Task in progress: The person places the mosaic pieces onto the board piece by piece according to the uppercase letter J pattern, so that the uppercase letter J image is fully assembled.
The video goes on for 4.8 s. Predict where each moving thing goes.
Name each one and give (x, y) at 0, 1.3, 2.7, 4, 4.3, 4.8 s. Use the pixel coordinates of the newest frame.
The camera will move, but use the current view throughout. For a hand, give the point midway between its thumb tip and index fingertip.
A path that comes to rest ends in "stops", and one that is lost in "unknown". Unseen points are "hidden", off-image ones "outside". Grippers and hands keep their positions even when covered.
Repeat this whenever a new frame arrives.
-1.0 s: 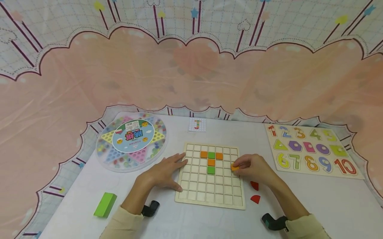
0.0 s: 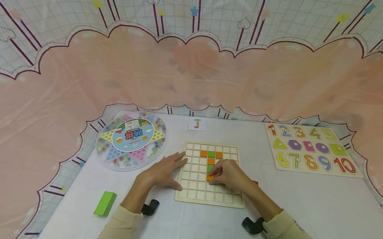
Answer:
red quarter-circle mosaic tile: (256, 183) (256, 183) (254, 183) (239, 173) (230, 174) (213, 184)
right hand: (205, 180) (222, 169) (247, 184) (232, 175) (220, 176) (206, 186)

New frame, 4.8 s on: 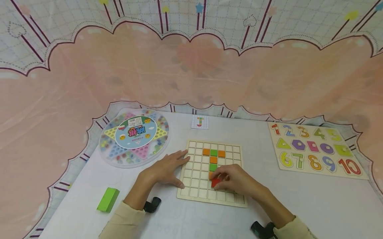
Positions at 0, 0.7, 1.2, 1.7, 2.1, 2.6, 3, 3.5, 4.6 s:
red quarter-circle mosaic tile: (257, 198) (257, 198) (257, 198) (257, 198) (257, 198) (257, 198) (257, 198) (258, 196) (247, 180)
right hand: (208, 184) (206, 186) (207, 186) (209, 185) (231, 180) (247, 182) (250, 191) (250, 197) (241, 180)

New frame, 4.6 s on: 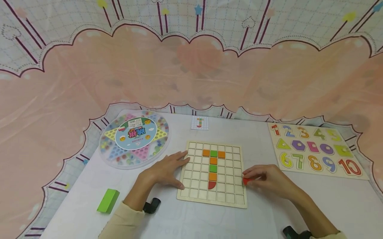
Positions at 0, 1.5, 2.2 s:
red quarter-circle mosaic tile: (247, 181) (204, 184) (204, 184)
right hand: (241, 181) (199, 187) (199, 187)

